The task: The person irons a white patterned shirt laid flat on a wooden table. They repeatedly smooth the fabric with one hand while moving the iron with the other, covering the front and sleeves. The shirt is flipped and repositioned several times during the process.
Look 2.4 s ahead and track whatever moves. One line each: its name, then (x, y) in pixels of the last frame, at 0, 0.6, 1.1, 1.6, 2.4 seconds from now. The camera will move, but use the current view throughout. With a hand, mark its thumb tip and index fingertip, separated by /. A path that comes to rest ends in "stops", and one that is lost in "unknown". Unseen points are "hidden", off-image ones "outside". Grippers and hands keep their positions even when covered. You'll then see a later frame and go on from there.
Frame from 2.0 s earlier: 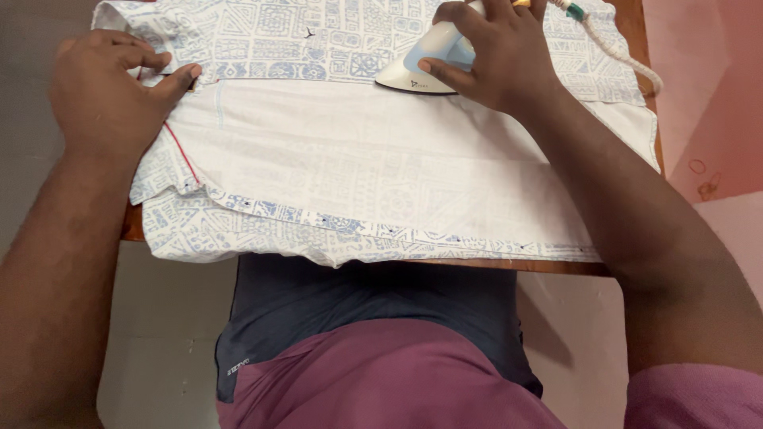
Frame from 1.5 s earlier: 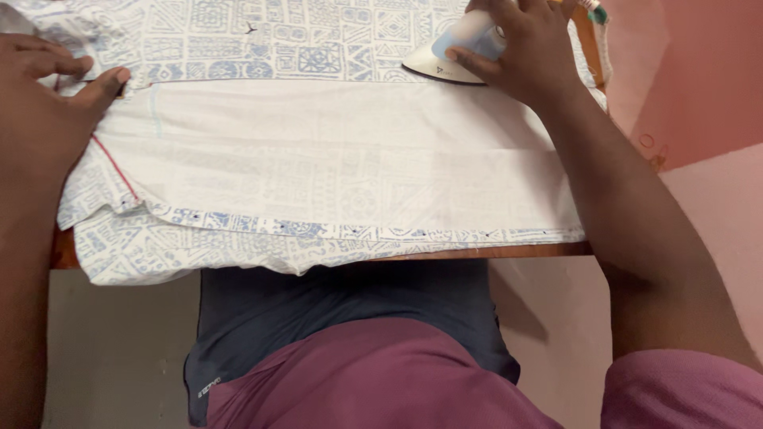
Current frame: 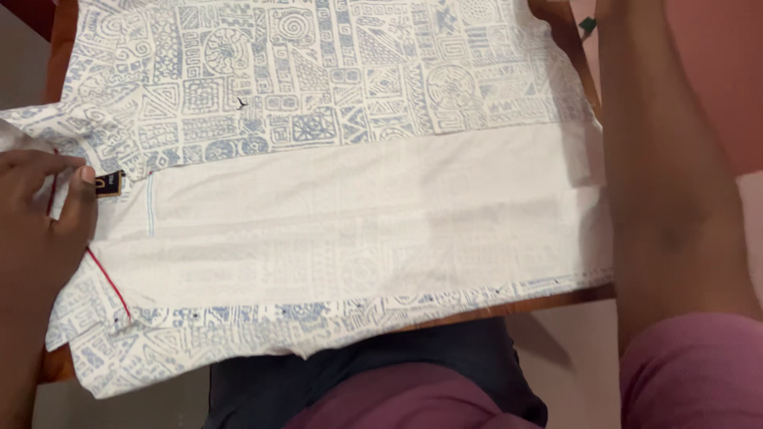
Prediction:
white shirt with blue pattern: (334, 167) (323, 169) (316, 175) (331, 172) (372, 200)
left hand: (77, 190)/(71, 183) (95, 171)/(92, 167) (88, 176)/(84, 177) (66, 187)/(61, 185) (229, 269)/(174, 193)

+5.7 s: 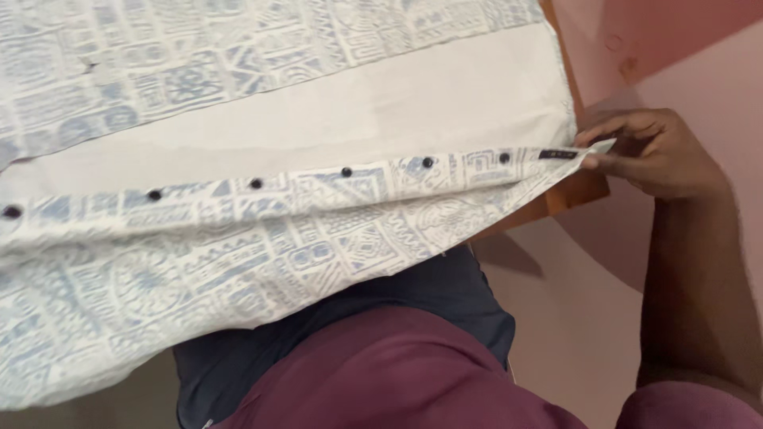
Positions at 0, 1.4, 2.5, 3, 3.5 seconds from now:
white shirt with blue pattern: (274, 167) (272, 132) (293, 109) (263, 109) (276, 111)
left hand: (34, 155)/(30, 156) outside outside (194, 196)/(112, 120) (200, 214)/(108, 119)
right hand: (587, 159)/(579, 144) (572, 26)/(580, 16) outside (427, 94)/(426, 33) (429, 140)/(438, 48)

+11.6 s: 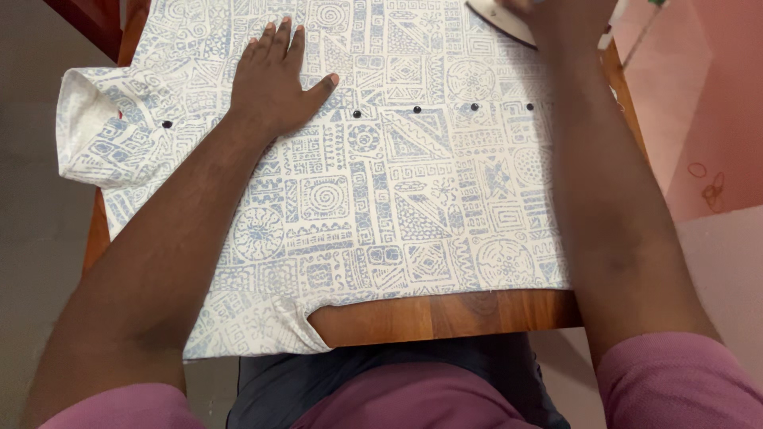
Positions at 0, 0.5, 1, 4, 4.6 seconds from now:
white and blue iron: hidden hidden hidden (395, 44) (405, 58)
left hand: (332, 79)/(296, 28) (333, 79)/(298, 29) (324, 76)/(293, 27) (326, 81)/(309, 36) (324, 81)/(311, 35)

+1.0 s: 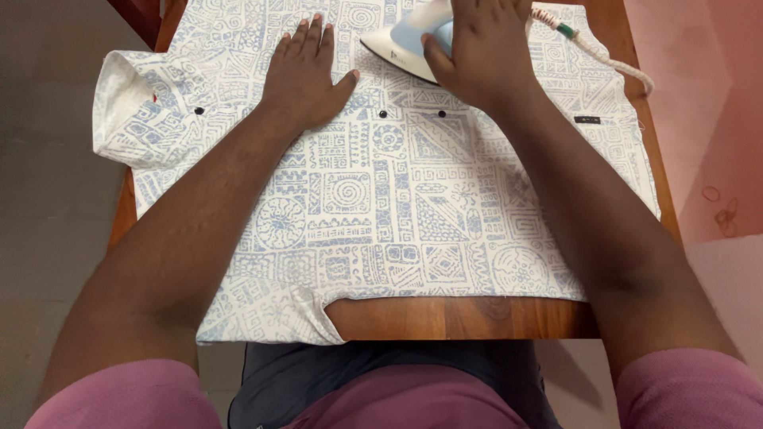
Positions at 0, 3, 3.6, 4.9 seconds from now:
white and blue iron: hidden (427, 46) (435, 60) (465, 46)
left hand: (353, 74)/(326, 25) (355, 79)/(341, 34) stops

